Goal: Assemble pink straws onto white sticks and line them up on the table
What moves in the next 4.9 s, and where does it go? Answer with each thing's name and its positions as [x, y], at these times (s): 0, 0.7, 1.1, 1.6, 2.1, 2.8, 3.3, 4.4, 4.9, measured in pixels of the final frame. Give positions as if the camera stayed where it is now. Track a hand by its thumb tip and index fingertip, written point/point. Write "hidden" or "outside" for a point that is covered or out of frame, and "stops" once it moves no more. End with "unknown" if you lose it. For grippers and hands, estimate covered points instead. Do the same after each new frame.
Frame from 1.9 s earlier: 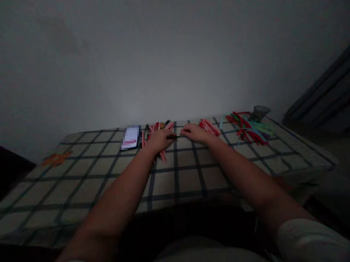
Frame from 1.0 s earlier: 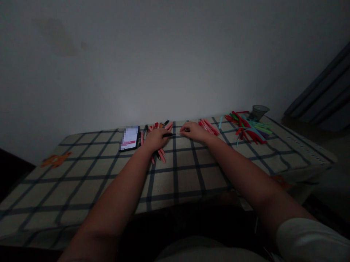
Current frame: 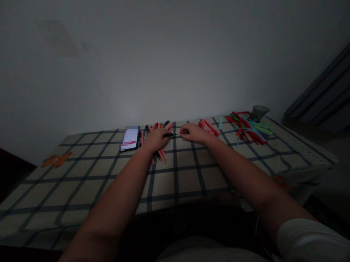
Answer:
left hand: [170, 137]/[172, 134] [171, 137]/[172, 136] [170, 138]/[173, 136] [170, 138]/[173, 136] [169, 137]/[173, 135] [172, 138]/[175, 136] [172, 137]/[174, 132] [172, 137]/[176, 134] [173, 137]/[177, 127]

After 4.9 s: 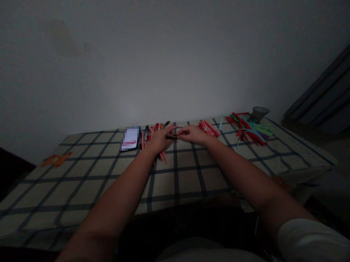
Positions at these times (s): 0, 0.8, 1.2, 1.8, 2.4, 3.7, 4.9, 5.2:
black pen: [171, 137] [160, 130] [157, 128] [163, 131] [173, 138] [174, 137] [187, 131] [186, 130]
left hand: [173, 138]/[177, 127] [163, 122]/[164, 127] [160, 120]/[164, 127] [171, 127]/[169, 128] [177, 133]/[177, 132] [179, 135]/[178, 134] [173, 129]/[174, 127] [172, 134]/[174, 132]
right hand: [179, 137]/[176, 138] [178, 134]/[174, 130] [178, 136]/[173, 123] [180, 131]/[180, 125] [180, 126]/[183, 121] [178, 130]/[175, 129] [186, 131]/[185, 132] [184, 129]/[183, 129]

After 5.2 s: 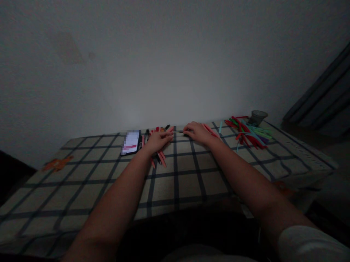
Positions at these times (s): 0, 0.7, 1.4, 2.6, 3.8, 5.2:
black pen: [186, 133] [179, 137] [188, 136] [186, 130] [176, 138] [178, 137]
left hand: [173, 138]/[174, 136] [176, 143]/[176, 144] [174, 138]/[175, 136] stops
right hand: [184, 133]/[183, 133] [178, 139]/[178, 139] [188, 137]/[186, 136] [187, 131]/[183, 130] [178, 139]/[175, 132] [178, 139]/[179, 137]

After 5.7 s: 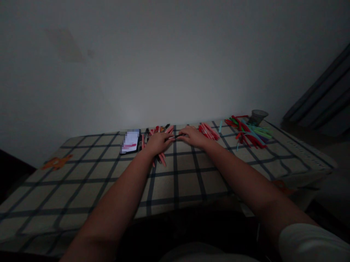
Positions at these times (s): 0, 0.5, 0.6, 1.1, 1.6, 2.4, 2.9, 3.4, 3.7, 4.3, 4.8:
black pen: [178, 136] [176, 131] [172, 126] [194, 119] [207, 123] [208, 127] [209, 130] stops
pink straw-like tube: hidden hidden hidden hidden [169, 133] [166, 133] [169, 132] [177, 132] [175, 133] [175, 138] [176, 138]
left hand: [174, 140]/[174, 137] [172, 135]/[172, 132] [171, 132]/[172, 133] [174, 134]/[176, 140] [170, 132]/[167, 137] [165, 136]/[161, 138] [169, 136]/[163, 138] [171, 135]/[170, 135] [169, 137]/[169, 135] [174, 141]/[173, 137] [175, 140]/[173, 139]
right hand: [178, 139]/[178, 138] [178, 133]/[177, 130] [179, 128]/[179, 124] [196, 112]/[192, 116] [203, 125]/[207, 124] [206, 121]/[205, 121] [186, 130]/[185, 131] [185, 130]/[182, 132] [186, 128]/[181, 128] [179, 139]/[179, 140] [177, 139]/[181, 143]

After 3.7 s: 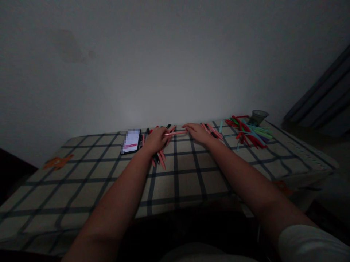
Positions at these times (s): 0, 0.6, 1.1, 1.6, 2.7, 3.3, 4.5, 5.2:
pink straw-like tube: [176, 133] [176, 138] [177, 138] [176, 137] [176, 138] [177, 137] [178, 137] [186, 129]
left hand: [169, 137]/[169, 135] [174, 141]/[173, 137] [175, 140]/[173, 139] [174, 138]/[170, 143] [173, 137]/[170, 142] [175, 140]/[174, 137] [175, 139]/[174, 139] [172, 138]/[173, 135]
right hand: [187, 128]/[182, 128] [179, 139]/[179, 140] [178, 139]/[181, 143] [178, 139]/[176, 138] [179, 138]/[181, 142] [179, 140]/[180, 139] [180, 139]/[181, 137] [183, 129]/[184, 132]

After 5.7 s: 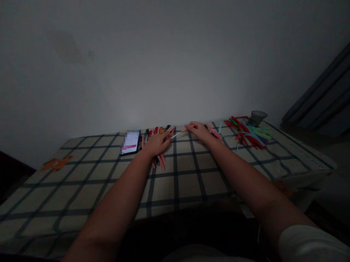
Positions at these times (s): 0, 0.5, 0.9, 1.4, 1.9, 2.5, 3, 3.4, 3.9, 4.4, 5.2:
pink straw-like tube: [188, 128] [188, 129] [188, 129] [187, 130] [187, 130] [187, 130] [188, 129] [185, 138] [188, 133] [188, 135] [184, 133]
left hand: [171, 140]/[172, 138] [171, 140]/[172, 139] [171, 140]/[172, 139] [172, 141]/[175, 136] [172, 141]/[179, 133] [172, 142]/[178, 134] [172, 141]/[177, 134] [171, 141]/[175, 134] [171, 143]/[177, 137] stops
right hand: [185, 126]/[188, 130] [184, 128]/[186, 132] [186, 126]/[189, 131] [184, 128]/[187, 133] [185, 127]/[187, 133] [185, 127]/[188, 133] [187, 124]/[189, 130] [183, 139]/[186, 138] [184, 136]/[185, 134] [186, 137]/[187, 137] [180, 138]/[177, 135]

